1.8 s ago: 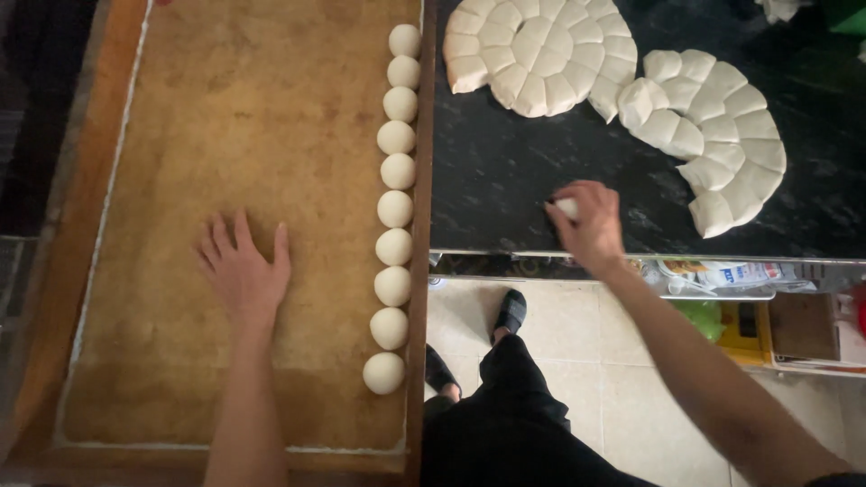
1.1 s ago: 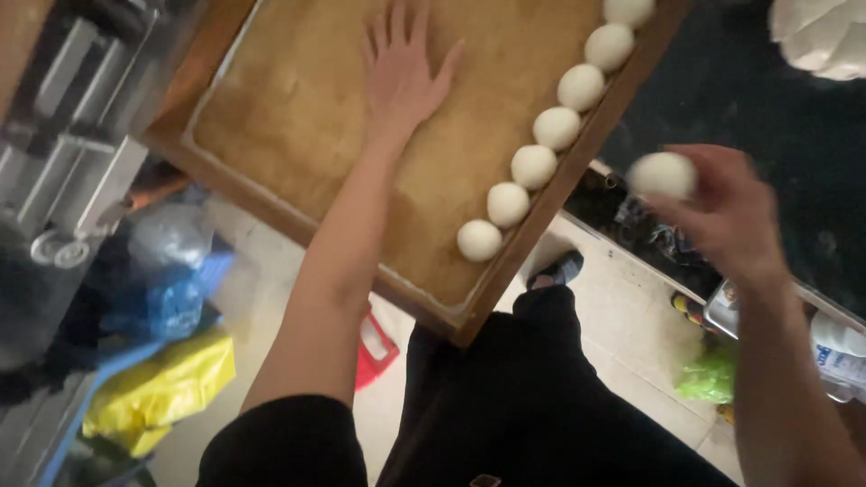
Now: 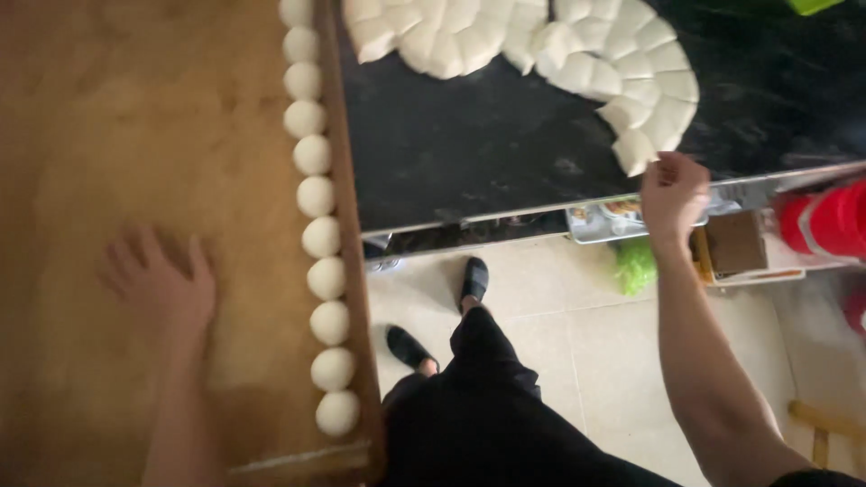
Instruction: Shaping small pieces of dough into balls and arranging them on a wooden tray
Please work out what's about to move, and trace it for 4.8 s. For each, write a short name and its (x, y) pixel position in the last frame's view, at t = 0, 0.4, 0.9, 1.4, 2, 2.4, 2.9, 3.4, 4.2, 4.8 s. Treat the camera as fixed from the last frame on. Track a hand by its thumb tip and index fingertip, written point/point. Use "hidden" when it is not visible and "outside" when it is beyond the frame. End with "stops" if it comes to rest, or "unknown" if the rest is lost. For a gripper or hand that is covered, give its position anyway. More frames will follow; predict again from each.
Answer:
white dough piece: (633, 152) (639, 150) (493, 129) (508, 132) (472, 113) (487, 103) (469, 107) (467, 135) (393, 44) (252, 12)
left hand: (190, 240)/(140, 229) (197, 242)/(145, 229) (198, 242)/(148, 228) (201, 245)/(146, 229) (197, 245)/(144, 231) (199, 244)/(145, 232) (201, 242)/(146, 228) (184, 236)/(149, 226) (160, 148)/(118, 150) (161, 155)/(114, 152)
right hand: (653, 162)/(657, 156) (623, 159)/(627, 152) (482, 156)/(489, 131) (498, 131)/(513, 107) (445, 107)/(460, 108) (458, 92)/(477, 89) (441, 101)/(456, 106) (439, 137)/(452, 134) (388, 69)/(392, 16) outside

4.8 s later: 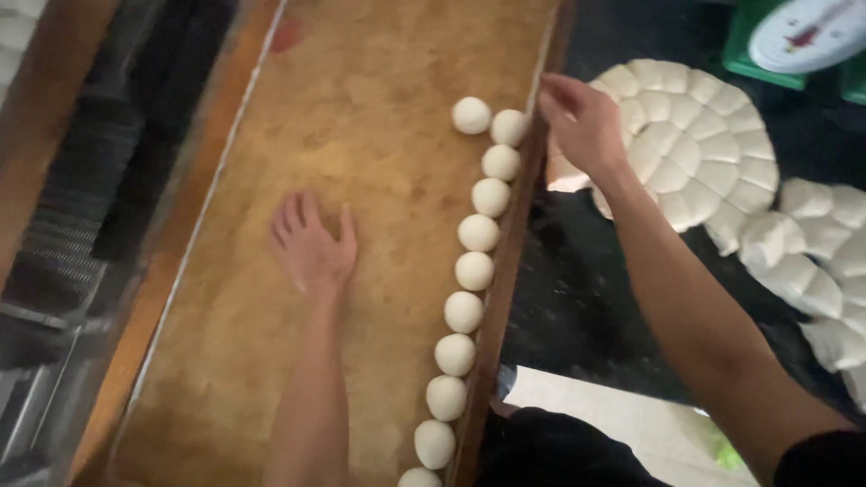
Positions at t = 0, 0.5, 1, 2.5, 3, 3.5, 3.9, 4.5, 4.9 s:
white dough piece: hidden (653, 217) (679, 262) (635, 302) (653, 316) (675, 301) (679, 300) (609, 245) (462, 148)
right hand: (544, 97)/(542, 80) (663, 207)/(663, 216) (669, 258)/(713, 270) (607, 290)/(623, 292) (630, 305)/(641, 304) (656, 294)/(665, 289) (659, 293)/(676, 284) (592, 266)/(617, 223) (459, 167)/(453, 130)

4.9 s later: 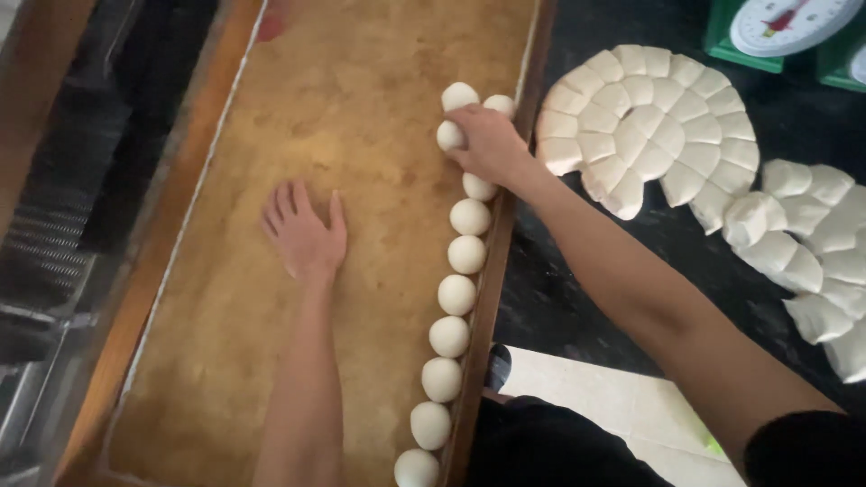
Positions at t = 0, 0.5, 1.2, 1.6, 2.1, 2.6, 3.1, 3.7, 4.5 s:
white dough piece: (625, 198) (621, 200) (673, 293) (623, 318) (622, 301) (628, 277) (637, 249) (616, 253) (438, 168)
right hand: (449, 154)/(443, 118) (619, 188)/(623, 197) (648, 283)/(663, 279) (597, 307)/(604, 309) (601, 293)/(607, 289) (608, 267)/(618, 265) (614, 232)/(630, 234) (578, 245)/(600, 237) (434, 191)/(434, 150)

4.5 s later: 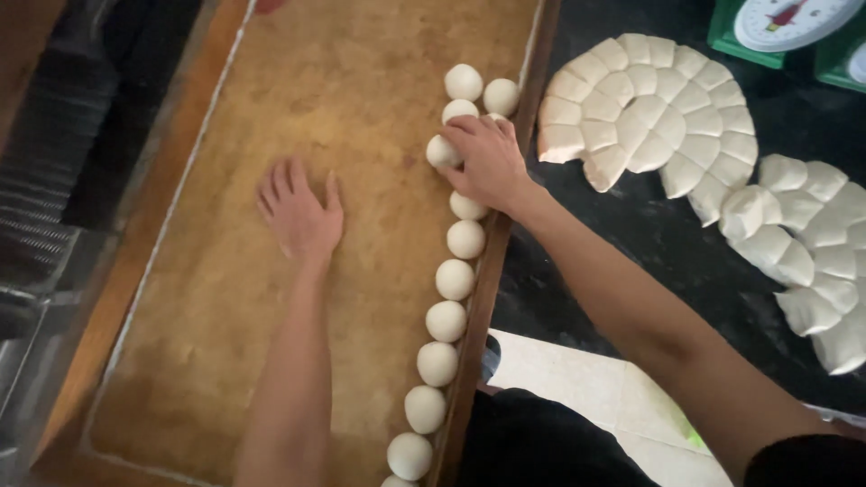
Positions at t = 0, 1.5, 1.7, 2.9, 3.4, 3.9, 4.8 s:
white dough piece: (605, 166) (597, 299) (630, 231) (590, 269) (606, 257) (616, 242) (428, 189)
right hand: (438, 175)/(440, 133) (574, 291)/(587, 293) (601, 216)/(629, 209) (566, 262)/(578, 259) (588, 254)/(601, 244) (597, 262)/(621, 224) (645, 202)/(648, 192)

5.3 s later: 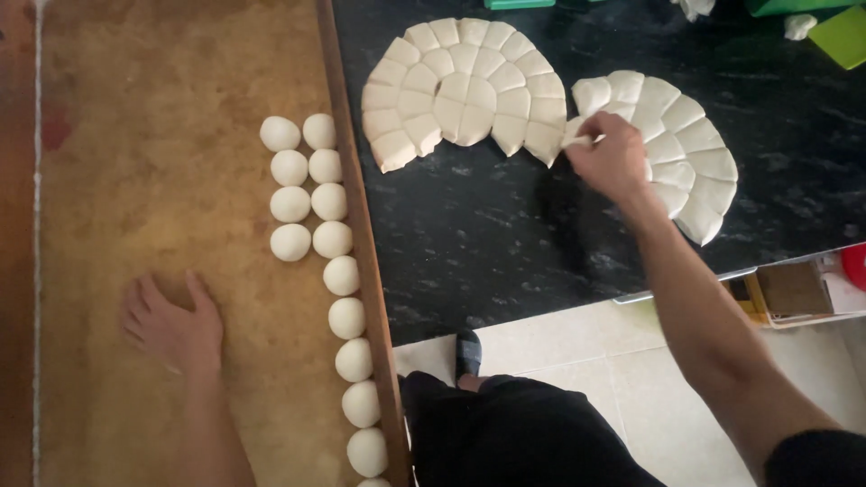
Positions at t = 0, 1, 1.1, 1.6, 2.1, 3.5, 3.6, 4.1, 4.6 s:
white dough piece: (580, 135) (497, 236) (492, 192) (474, 185) (457, 181) (479, 206) (494, 211) (301, 273) (302, 280)
right hand: (582, 143)/(580, 138) (480, 237)/(490, 222) (463, 187)/(481, 172) (443, 181)/(461, 174) (429, 180)/(444, 175) (451, 209)/(465, 192) (480, 229)/(493, 191) (304, 289)/(280, 263) (554, 147)/(568, 147)

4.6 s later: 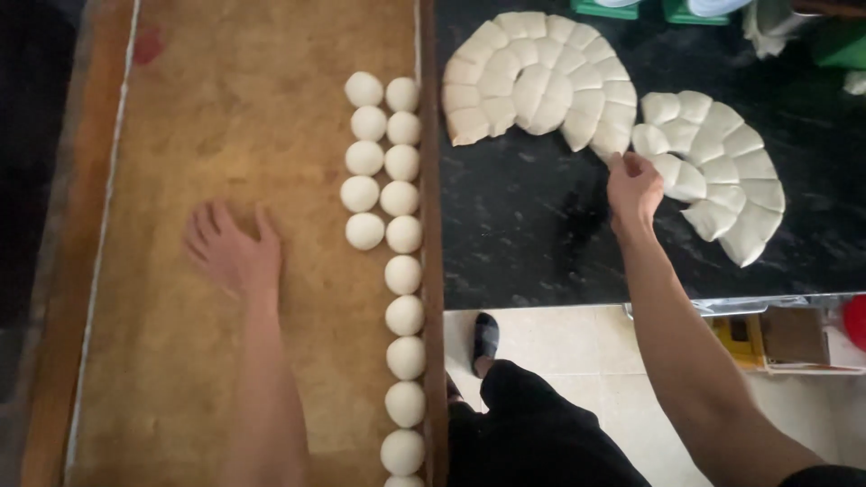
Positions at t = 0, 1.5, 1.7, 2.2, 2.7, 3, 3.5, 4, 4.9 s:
white dough piece: (612, 145) (565, 210) (521, 210) (518, 208) (515, 216) (549, 183) (534, 181) (544, 194) (359, 273)
right hand: (613, 153)/(624, 155) (545, 203)/(566, 201) (481, 205)/(505, 202) (474, 206)/(499, 200) (483, 220)/(501, 213) (522, 173)/(539, 170) (510, 173)/(522, 171) (516, 191)/(532, 183) (415, 221)/(413, 192)

